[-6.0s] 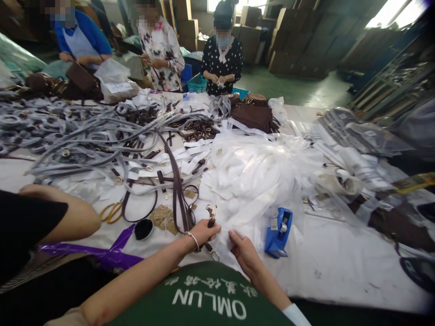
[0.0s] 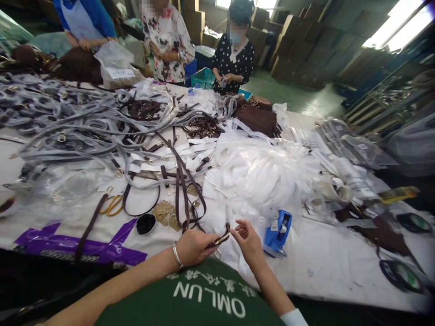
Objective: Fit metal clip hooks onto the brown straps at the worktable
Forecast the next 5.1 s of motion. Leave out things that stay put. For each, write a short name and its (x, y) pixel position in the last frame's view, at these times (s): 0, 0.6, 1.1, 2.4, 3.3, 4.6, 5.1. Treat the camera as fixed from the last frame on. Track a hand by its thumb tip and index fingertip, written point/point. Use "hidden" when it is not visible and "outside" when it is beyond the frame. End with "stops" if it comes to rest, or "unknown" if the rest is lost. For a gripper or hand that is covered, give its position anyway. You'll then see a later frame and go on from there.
brown strap with metal clip hook: (219, 241) (220, 244) (221, 250) (214, 236) (204, 244) (205, 239) (203, 239)
long translucent protective sleeve: (228, 217) (229, 219) (226, 224) (230, 228) (218, 220) stops
left hand: (216, 248)/(220, 239) (213, 254)/(219, 241) (212, 261)/(218, 248) (213, 238)/(207, 246) (199, 248)/(200, 248) (205, 242)/(201, 248) (202, 244)/(201, 247)
right hand: (231, 230)/(236, 224) (229, 233)/(228, 235) (227, 230)/(228, 236) (225, 239)/(226, 244) (211, 245)/(211, 250) (212, 238)/(211, 243) (206, 243)/(207, 248)

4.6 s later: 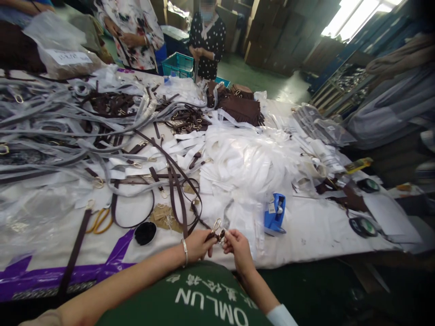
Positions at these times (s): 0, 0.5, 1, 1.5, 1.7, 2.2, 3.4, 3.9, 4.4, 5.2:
brown strap with metal clip hook: (217, 235) (216, 236) (208, 236) (207, 236) (206, 235) (204, 237) (202, 238) (202, 241) (201, 230) (217, 238)
long translucent protective sleeve: (226, 217) (228, 214) (225, 216) (222, 220) (220, 224) (221, 220) (217, 220) (218, 221) (221, 215) (232, 218)
left hand: (219, 238)/(215, 244) (216, 241)/(215, 243) (213, 237)/(212, 244) (210, 234)/(213, 245) (209, 237)/(209, 242) (200, 242)/(207, 235) (201, 245)/(200, 248) (202, 246)/(201, 252) (206, 231)/(204, 239) (219, 242)/(218, 245)
right hand: (225, 232)/(224, 238) (220, 239)/(221, 243) (210, 243)/(212, 246) (217, 230)/(215, 233) (213, 232)/(214, 236) (214, 230)/(212, 228) (208, 233)/(209, 234) (211, 235)/(212, 238) (207, 242)/(207, 244) (224, 237)/(226, 240)

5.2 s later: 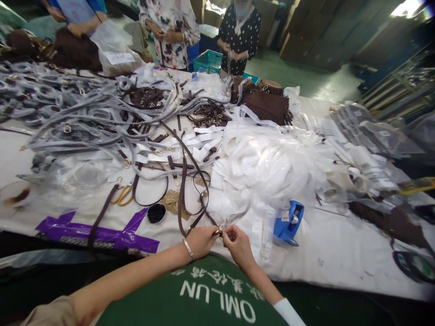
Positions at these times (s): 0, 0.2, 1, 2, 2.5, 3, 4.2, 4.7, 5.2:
brown strap with metal clip hook: (217, 232) (221, 231) (214, 218) hidden hidden (215, 218) (225, 224) (227, 223) (229, 217)
small white protective wrapper: hidden hidden (258, 240) hidden hidden hidden (232, 220) (231, 222) (231, 215)
left hand: (218, 236)/(218, 239) (224, 235)/(223, 238) (222, 215)/(221, 218) unknown
right hand: (225, 233)/(226, 236) (227, 240)/(228, 241) (255, 227)/(258, 232) unknown

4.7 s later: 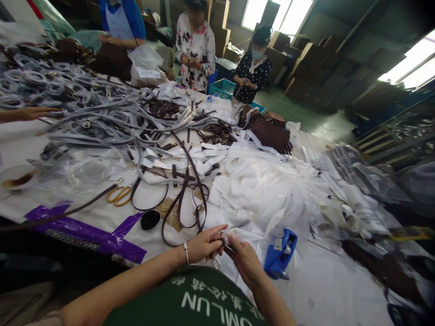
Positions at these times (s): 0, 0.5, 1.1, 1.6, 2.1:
small white protective wrapper: (227, 239) (227, 233) (247, 214) hidden hidden
left hand: (224, 244)/(228, 228) (225, 232)/(222, 236) (223, 246)/(225, 244) (224, 240)/(220, 242) (224, 240)/(221, 250)
right hand: (232, 235)/(224, 241) (228, 236)/(231, 229) (246, 228)/(244, 229) (225, 241)/(226, 244) (224, 247)/(226, 251)

